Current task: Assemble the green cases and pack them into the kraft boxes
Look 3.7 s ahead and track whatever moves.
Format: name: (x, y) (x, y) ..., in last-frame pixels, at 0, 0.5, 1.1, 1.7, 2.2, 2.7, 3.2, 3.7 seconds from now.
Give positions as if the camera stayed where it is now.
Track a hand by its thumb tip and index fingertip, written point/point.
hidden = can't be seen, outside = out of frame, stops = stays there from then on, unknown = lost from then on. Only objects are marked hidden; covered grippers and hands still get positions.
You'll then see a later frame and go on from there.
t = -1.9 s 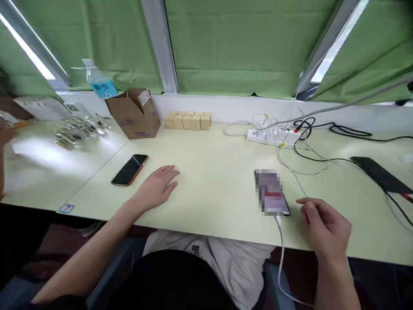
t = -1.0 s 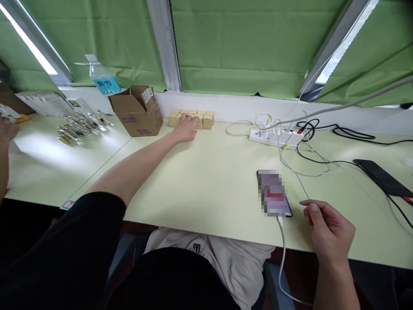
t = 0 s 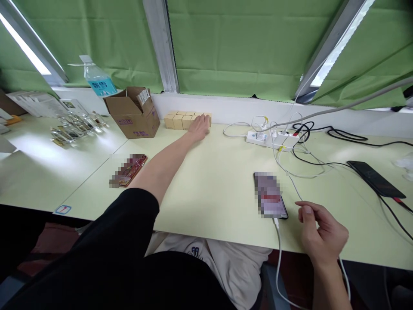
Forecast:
small kraft box: (205, 124) (211, 153) (208, 158) (206, 159) (206, 158) (212, 158) (213, 158) (208, 160)
left hand: (212, 132)/(210, 120) (209, 144)/(202, 133) (204, 152)/(200, 143) (203, 152)/(201, 145) (192, 143)/(196, 138) (192, 150)/(201, 153) (201, 153)/(204, 147) (201, 156)/(201, 157)
right hand: (304, 206)/(295, 205) (203, 165)/(218, 140) (203, 165)/(207, 150) (203, 165)/(206, 151) (202, 164)/(207, 151) (207, 163)/(211, 151) (208, 162)/(213, 149) (205, 164)/(207, 151)

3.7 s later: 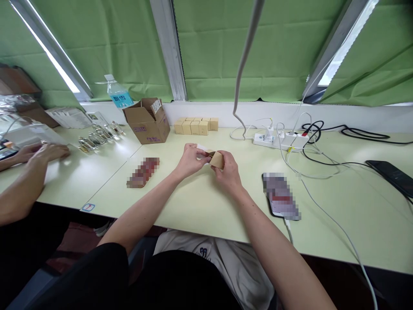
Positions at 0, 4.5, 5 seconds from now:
left hand: (210, 157)/(209, 159) (193, 133)/(188, 139) (193, 133)/(188, 139)

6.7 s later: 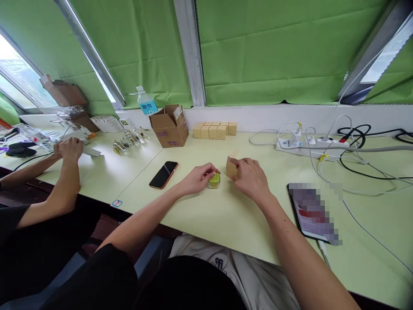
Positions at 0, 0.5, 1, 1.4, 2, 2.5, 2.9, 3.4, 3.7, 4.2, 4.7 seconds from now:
small kraft box: (232, 168) (239, 156) (240, 154) (238, 152) (242, 156) (246, 152) (246, 149) (242, 157) (231, 149) (202, 151) (199, 148)
left hand: (215, 173)/(216, 176) (219, 173)/(220, 169) (228, 158)/(230, 149) (229, 165)/(228, 149) (227, 170)/(231, 152) (229, 165)/(234, 159) (233, 166)/(234, 168) (236, 160)/(229, 158) (226, 151)/(221, 153) (198, 150)/(194, 149) (212, 152)/(215, 150)
right hand: (236, 177)/(235, 168) (247, 151)/(245, 156) (246, 158)/(246, 151) (238, 157)/(245, 148) (250, 151)/(248, 150) (250, 150)/(247, 150) (244, 153)/(249, 149) (238, 158)/(243, 155) (241, 155)/(247, 149) (220, 185)/(221, 168) (219, 186)/(219, 175)

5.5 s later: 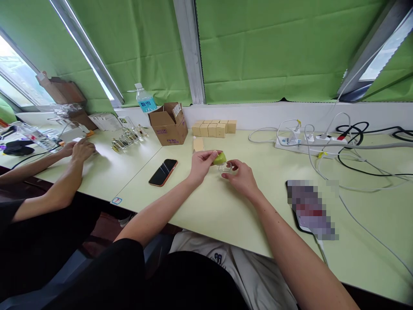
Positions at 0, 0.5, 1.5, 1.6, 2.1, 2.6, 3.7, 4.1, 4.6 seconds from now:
green case shell: (220, 158) (218, 160) (223, 154) (222, 154) (222, 156) (221, 156) (223, 154) (213, 142) (219, 142)
pale pink rounded insert: hidden hidden (227, 158) (226, 159) (226, 161) (223, 161) (241, 153) (248, 153) (247, 156)
left hand: (219, 152)/(221, 154) (218, 152)/(218, 155) (228, 160)/(230, 150) (228, 159)/(230, 151) (228, 159)/(230, 152) (222, 158)/(227, 155) (226, 158)/(220, 149) (217, 149)/(212, 139) (221, 149)/(217, 138)
right hand: (223, 174)/(226, 165) (236, 167)/(237, 157) (230, 162)/(224, 153) (228, 164)/(222, 153) (228, 163)/(222, 154) (226, 163)/(222, 154) (238, 154)/(241, 149) (245, 151)/(250, 149) (243, 155)/(249, 152)

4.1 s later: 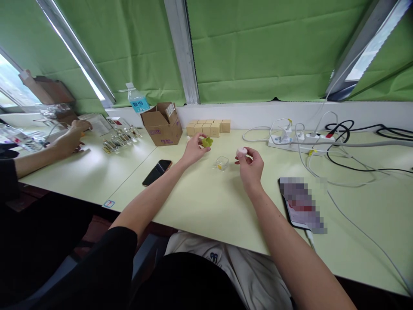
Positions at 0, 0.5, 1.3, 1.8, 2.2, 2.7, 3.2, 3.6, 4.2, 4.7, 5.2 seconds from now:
green case shell: (207, 142) (213, 142) (201, 145) (202, 145) (202, 145) (207, 148) (210, 149) (216, 160) (217, 160) (223, 156) (223, 156)
clear plastic case cover: (222, 164) (222, 164) (223, 156) (242, 153) hidden hidden hidden hidden hidden hidden hidden
pale pink rounded insert: (241, 152) (241, 155) (223, 154) hidden hidden hidden hidden hidden hidden hidden hidden
left hand: (211, 149)/(206, 139) (215, 149)/(211, 138) (208, 149)/(201, 140) (209, 150)/(203, 139) (209, 151)/(202, 140) (212, 153)/(207, 142) (215, 157)/(211, 144) (221, 169)/(225, 154) (220, 168)/(225, 157) (218, 157)/(216, 156) (218, 155)/(218, 152)
right hand: (238, 150)/(243, 149) (236, 154)/(242, 151) (223, 160)/(226, 153) (246, 158)/(247, 145) (234, 155)/(227, 148) (233, 158)/(228, 153) (227, 151)/(221, 148) (223, 157)/(220, 162) (224, 159)/(219, 160) (224, 155)/(221, 155) (219, 153)/(220, 154)

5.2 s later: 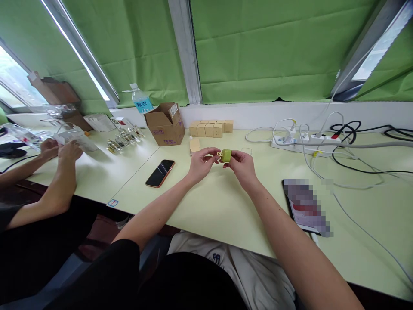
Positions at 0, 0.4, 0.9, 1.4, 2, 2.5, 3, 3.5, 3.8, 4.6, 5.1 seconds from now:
green case shell: (226, 156) (225, 156) (225, 152) (225, 154) (224, 156) (227, 152) (218, 152) (223, 157) (206, 146) (210, 144) (211, 148)
small gold ring fitting: (219, 154) (218, 155) (218, 152) (218, 154) hidden hidden hidden hidden (235, 148) (225, 153) (221, 155)
left hand: (221, 156)/(221, 153) (221, 155)/(219, 156) (221, 155)/(218, 152) (220, 154)/(220, 153) (223, 156)/(219, 156) (224, 155)/(227, 157) (216, 154)/(221, 146) (225, 165)/(228, 150) (212, 152)/(208, 141) (208, 150)/(212, 144) (207, 151)/(211, 144)
right hand: (222, 153)/(223, 155) (222, 153)/(222, 156) (218, 160)/(224, 148) (219, 162)/(224, 148) (219, 162)/(222, 150) (230, 157)/(224, 144) (222, 160)/(221, 148) (225, 159)/(223, 160) (238, 148)/(237, 149) (225, 152)/(222, 150) (237, 171)/(234, 171)

